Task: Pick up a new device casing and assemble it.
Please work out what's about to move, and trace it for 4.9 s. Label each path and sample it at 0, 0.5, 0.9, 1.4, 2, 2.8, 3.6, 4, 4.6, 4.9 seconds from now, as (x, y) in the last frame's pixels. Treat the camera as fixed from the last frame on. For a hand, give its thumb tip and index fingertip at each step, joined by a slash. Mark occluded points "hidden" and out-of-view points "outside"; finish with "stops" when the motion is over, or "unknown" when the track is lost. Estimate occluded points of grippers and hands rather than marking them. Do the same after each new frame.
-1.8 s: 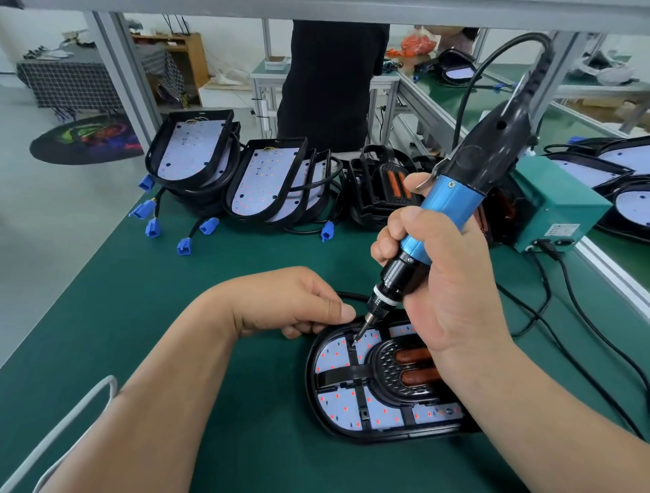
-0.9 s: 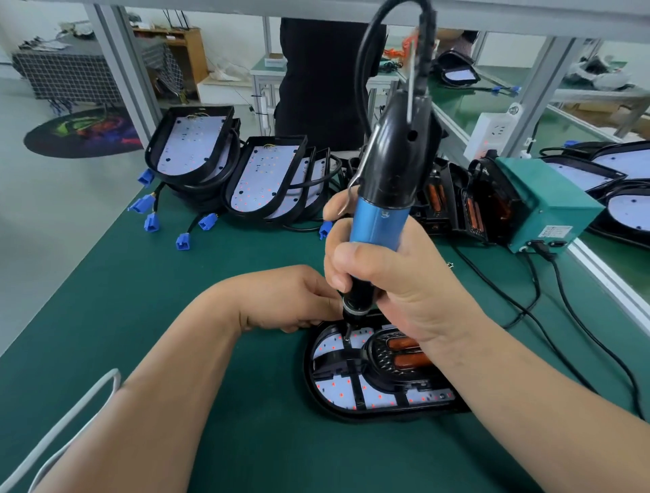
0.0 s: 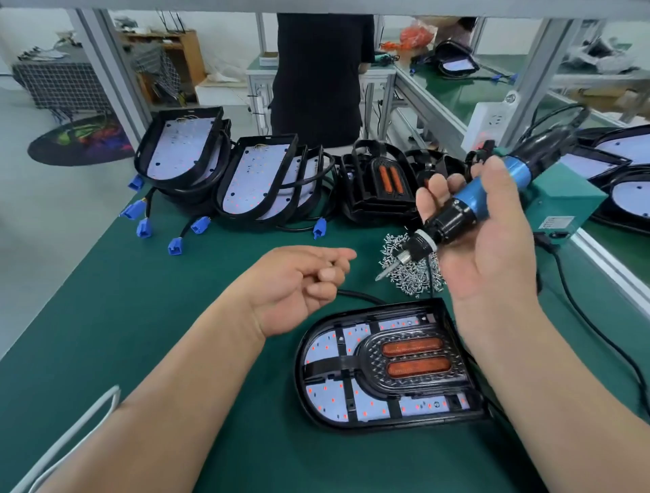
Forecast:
blue and black electric screwdriver: (487, 191) (491, 204) (505, 196) (494, 195) (490, 196) (491, 192) (501, 204) (468, 212) (430, 231) (421, 240)
assembled lamp with orange reflectors: (388, 366) (388, 366) (388, 366) (388, 366) (388, 366) (388, 366) (388, 366) (381, 372) (374, 377) (375, 379)
left hand: (328, 279)/(352, 263) (351, 257)/(362, 263) (357, 278)/(366, 271) (359, 281)/(370, 273) (361, 283)/(369, 274) (357, 278)/(366, 272) (348, 280)/(356, 297) (361, 308)/(331, 328) (365, 308)/(314, 307) (357, 313)/(327, 325)
right hand: (478, 164)/(467, 172) (467, 180)/(470, 186) (480, 172)/(482, 176) (466, 173)/(471, 174) (462, 175)/(467, 176) (464, 169)/(466, 176) (478, 175)/(478, 182) (423, 210)/(423, 190) (383, 253)/(373, 214) (374, 264)/(364, 221)

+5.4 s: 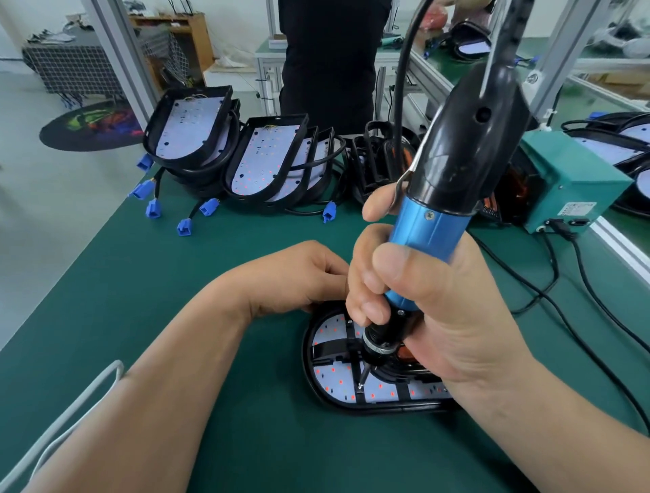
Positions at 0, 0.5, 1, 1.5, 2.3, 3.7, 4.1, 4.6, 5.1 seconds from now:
blue and black electric screwdriver: (431, 226) (415, 235) (520, 183) (566, 184) (537, 187) (538, 184) (544, 193) (644, 192) outside
assembled lamp with orange reflectors: (384, 364) (386, 364) (395, 358) (395, 358) (395, 358) (395, 358) (395, 358) (393, 347) (391, 338)
left hand: (351, 297)/(326, 306) (351, 299)/(340, 299) (343, 267)/(367, 260) (370, 242)/(368, 254) (378, 271)/(391, 264) (376, 262)/(389, 250) (368, 243)/(379, 258) (400, 296)/(383, 308) (392, 287)/(392, 298)
right hand: (369, 256)/(364, 217) (360, 285)/(343, 228) (477, 173)/(478, 154) (534, 154)/(541, 146) (503, 161)/(511, 156) (534, 148)/(511, 163) (556, 152)/(524, 171) (625, 159)/(604, 155) (611, 201)/(593, 173)

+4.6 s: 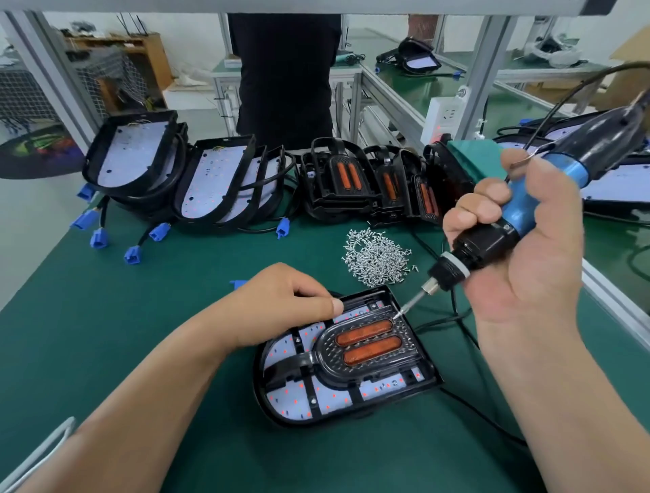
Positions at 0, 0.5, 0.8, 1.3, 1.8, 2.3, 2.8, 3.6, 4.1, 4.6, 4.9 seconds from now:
blue and black electric screwdriver: (533, 195) (536, 215) (524, 219) (515, 228) (501, 237) (519, 213) (541, 214) (486, 268) (477, 267) (485, 287) (491, 289)
assembled lamp with orange reflectors: (345, 356) (344, 347) (343, 345) (344, 346) (344, 346) (344, 344) (333, 344) stops
left hand: (344, 306)/(333, 319) (339, 297)/(339, 308) (338, 297)/(336, 307) (339, 297)/(338, 309) (341, 296)/(335, 309) (340, 296)/(337, 310) (333, 296)/(324, 311) (331, 291)/(325, 306) (336, 297)/(326, 308) stops
right hand: (515, 168)/(499, 165) (505, 205)/(486, 182) (488, 217)/(468, 192) (475, 231)/(446, 200) (444, 257)/(425, 226) (497, 203)/(452, 184) (538, 191)/(506, 200) (447, 282)/(484, 279) (434, 272)/(455, 237) (464, 300)/(465, 249) (456, 295)/(463, 250)

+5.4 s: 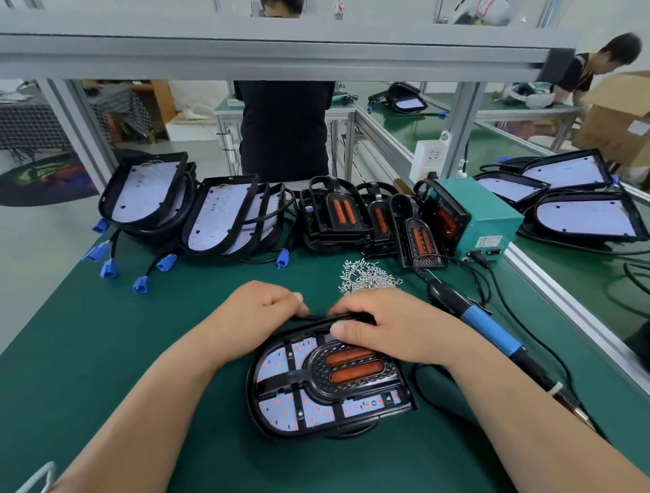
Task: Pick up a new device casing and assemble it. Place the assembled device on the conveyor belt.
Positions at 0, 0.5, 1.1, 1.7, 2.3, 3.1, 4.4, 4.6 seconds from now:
assembled lamp with orange reflectors: (329, 376) (335, 376) (355, 355) (464, 291) outside outside hidden hidden
left hand: (301, 298)/(307, 318) (301, 300)/(295, 309) (318, 322)/(300, 331) (294, 270)/(306, 292) (285, 272)/(294, 294) (293, 275)/(301, 296) (238, 264)/(250, 271) (230, 265)/(244, 269)
right hand: (333, 326)/(329, 317) (339, 321)/(350, 324) (367, 323)/(361, 301) (504, 268)/(500, 243) outside outside (223, 192)/(237, 208) (183, 171)/(203, 178)

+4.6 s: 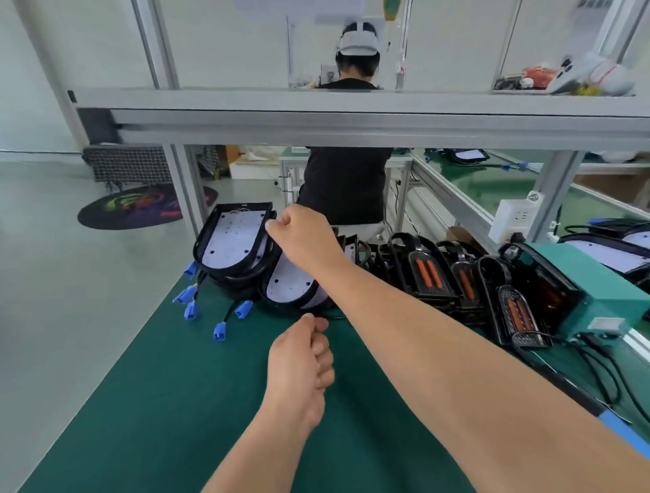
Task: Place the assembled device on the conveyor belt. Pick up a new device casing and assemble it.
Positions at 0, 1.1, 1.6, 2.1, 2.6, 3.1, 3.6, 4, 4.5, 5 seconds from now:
black casing with white LED board and cable: (234, 238) (296, 221) (477, 318) (539, 421) (466, 449) (454, 464) (454, 461) (447, 445) (442, 464) (438, 472)
black cover frame with orange reflectors: (422, 270) (422, 270) (422, 270) (422, 270) (422, 270) (422, 270) (410, 262) (452, 302) (460, 433) (454, 457)
left hand: (312, 323)/(325, 329) (315, 325)/(323, 329) (309, 298)/(330, 314) (406, 422)/(407, 422) (426, 412)/(399, 416) (415, 421)/(397, 401) (387, 422)/(356, 426) (385, 397)/(371, 407) (371, 397)/(369, 412) (395, 413)/(374, 422)
right hand: (276, 225)/(294, 233) (331, 227)/(331, 211) (460, 302)/(461, 280) (537, 435)/(558, 376) (531, 487)/(535, 442) (442, 266)/(462, 248) (389, 268)/(424, 249) (442, 341)/(444, 270) outside/(432, 400) outside/(418, 433)

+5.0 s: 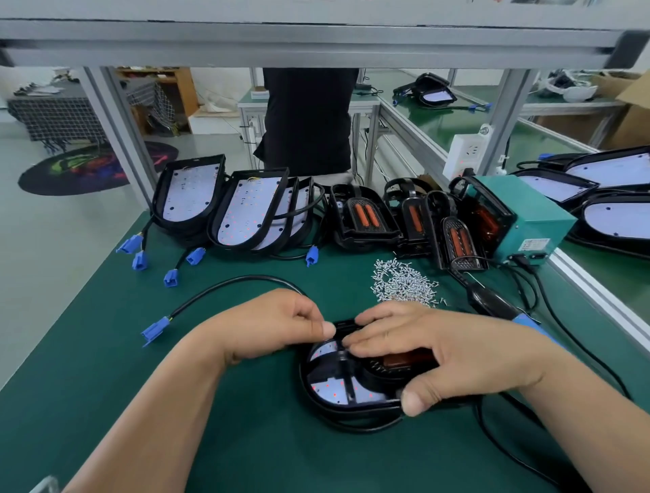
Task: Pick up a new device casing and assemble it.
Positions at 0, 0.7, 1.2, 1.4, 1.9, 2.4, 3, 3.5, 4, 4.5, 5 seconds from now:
blue and black electric screwdriver: (523, 321) (525, 324) (527, 326) (550, 326) (560, 248) (491, 245) (478, 235) (477, 242) (478, 241) (471, 239) (476, 247)
left hand: (337, 332)/(318, 341) (308, 284)/(315, 272) (330, 279)/(342, 285) (328, 281)/(342, 285) (345, 286)/(359, 287) (357, 302)/(368, 298) (365, 302)/(367, 307) (370, 298)/(372, 311) (362, 296)/(368, 305) (364, 297)/(365, 308) (374, 296)/(384, 296)
right hand: (404, 406)/(355, 345) (426, 296)/(416, 267) (496, 335)/(533, 333) (509, 324)/(523, 316) (551, 206)/(526, 211) (485, 206)/(474, 225) (478, 201)/(467, 216) (480, 209)/(468, 221) (479, 210)/(469, 221) (473, 207)/(464, 218) (478, 214)/(467, 226)

